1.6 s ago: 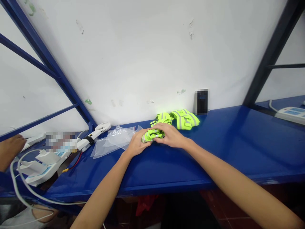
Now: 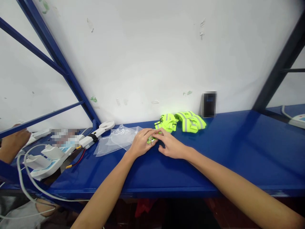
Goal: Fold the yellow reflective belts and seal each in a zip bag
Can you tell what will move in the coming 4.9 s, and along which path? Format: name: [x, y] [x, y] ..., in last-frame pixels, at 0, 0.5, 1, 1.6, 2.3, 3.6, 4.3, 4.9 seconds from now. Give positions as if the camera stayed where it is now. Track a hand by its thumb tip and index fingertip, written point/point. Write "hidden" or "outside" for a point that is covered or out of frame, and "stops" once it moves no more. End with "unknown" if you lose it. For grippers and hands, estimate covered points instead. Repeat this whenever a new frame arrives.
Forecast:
yellow reflective belt: [152, 138] [140, 136] [142, 146] [144, 160] [147, 164] [154, 163] stops
clear zip bag: [134, 142] [137, 140] [141, 148] [147, 158] [148, 163] [154, 161] stops
left hand: [156, 141]/[157, 132] [158, 146]/[164, 131] [122, 125]/[126, 122] [147, 135]/[147, 140] [153, 139]/[146, 146] [153, 136]/[154, 138] [156, 139]/[156, 141] [159, 140]/[158, 142]
right hand: [160, 146]/[150, 138] [159, 153]/[158, 153] unknown

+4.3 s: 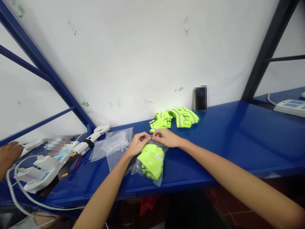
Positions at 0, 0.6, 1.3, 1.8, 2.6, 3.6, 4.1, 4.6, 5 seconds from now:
yellow reflective belt: [151, 161] [152, 161] [154, 162] [130, 143] [124, 124] stops
clear zip bag: [151, 159] [152, 159] [155, 159] [130, 138] [126, 124] stops
yellow reflective belt: [161, 122] [161, 122] [161, 122] [161, 122] [157, 127] [157, 133] [157, 150] [154, 156] [159, 156]
left hand: [151, 138]/[151, 140] [154, 138]/[154, 141] [155, 138]/[154, 141] [146, 131]/[149, 133] [147, 131]/[149, 132] [150, 134]/[148, 139] [150, 134]/[148, 127] [141, 127]/[139, 124] [148, 133]/[147, 123]
right hand: [153, 138]/[154, 140] [154, 138]/[156, 141] [173, 143]/[180, 148] [139, 109]/[140, 117] [158, 126]/[161, 131] [161, 125]/[160, 121] [157, 126]/[154, 127] [157, 136]/[151, 122] [157, 125]/[157, 123]

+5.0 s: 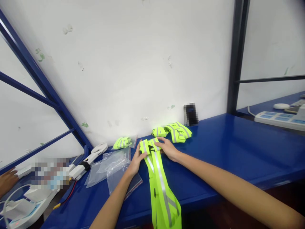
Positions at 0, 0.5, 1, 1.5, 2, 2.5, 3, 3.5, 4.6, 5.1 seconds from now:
yellow reflective belt: [157, 175] [156, 176] [158, 176] [159, 179] [159, 180] [159, 180] [161, 182] [161, 183] stops
left hand: [146, 151]/[144, 141] [144, 149]/[145, 148] [146, 149]/[147, 144] [149, 153]/[148, 149] [148, 151]/[142, 139] [147, 154]/[151, 151] [140, 149]/[150, 148] [140, 150]/[148, 149] [149, 150]/[147, 147] [149, 146]/[147, 139]
right hand: [154, 142]/[154, 140] [153, 147]/[152, 150] [153, 148]/[151, 146] [152, 149]/[151, 147] [152, 149]/[150, 147] [154, 145]/[153, 144] [154, 146]/[151, 144] [152, 147]/[149, 141] [152, 147]/[153, 135] [154, 141]/[152, 134]

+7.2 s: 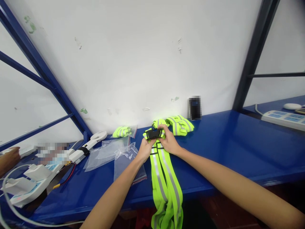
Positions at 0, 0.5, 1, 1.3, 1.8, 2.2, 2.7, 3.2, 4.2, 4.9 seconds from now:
left hand: [157, 138]/[157, 133] [155, 139]/[153, 135] [151, 136]/[154, 136] [154, 135]/[155, 135] [145, 136]/[149, 138] [157, 138]/[155, 135] [158, 141]/[156, 135] [155, 137]/[153, 131] [158, 138]/[161, 139] [160, 141]/[160, 138]
right hand: [161, 139]/[157, 130] [156, 136]/[155, 131] [157, 133]/[156, 127] [157, 132]/[159, 120] [155, 134]/[156, 126] [157, 131]/[158, 124] [158, 133]/[157, 125] [159, 134]/[155, 124] [160, 131]/[156, 124] [159, 138]/[153, 135]

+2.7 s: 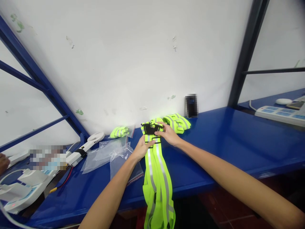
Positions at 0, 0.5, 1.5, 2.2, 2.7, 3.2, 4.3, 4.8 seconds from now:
left hand: [155, 141]/[153, 134] [152, 137]/[150, 131] [155, 137]/[158, 138] [157, 140]/[157, 137] [156, 140]/[158, 136] [156, 139]/[155, 135] [152, 138]/[149, 129] [150, 139]/[145, 126]
right hand: [155, 133]/[154, 124] [156, 133]/[152, 124] [157, 130]/[153, 123] [155, 137]/[150, 135] [157, 141]/[150, 129] [159, 141]/[154, 127] [153, 140]/[152, 125] [155, 131]/[151, 130]

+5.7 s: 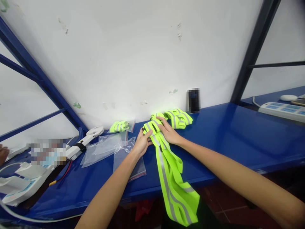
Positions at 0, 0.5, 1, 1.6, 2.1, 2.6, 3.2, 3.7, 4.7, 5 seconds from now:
yellow reflective belt: [167, 162] [163, 160] [161, 157] [161, 157] [162, 156] [163, 157] [164, 157] [164, 157] [154, 153] [153, 155]
left hand: [154, 130]/[150, 128] [153, 130]/[148, 126] [152, 130]/[147, 125] [152, 130]/[148, 124] [153, 131]/[148, 124] [152, 131]/[149, 124] [151, 131]/[150, 125] [153, 131]/[151, 125] [149, 129]/[143, 125] [149, 133]/[146, 127]
right hand: [159, 124]/[156, 118] [159, 133]/[157, 121] [156, 132]/[156, 125] [155, 134]/[155, 127] [155, 135]/[156, 128] [156, 133]/[154, 128] [156, 134]/[153, 132] [157, 133]/[152, 134] [157, 125]/[152, 124] [157, 123]/[152, 123]

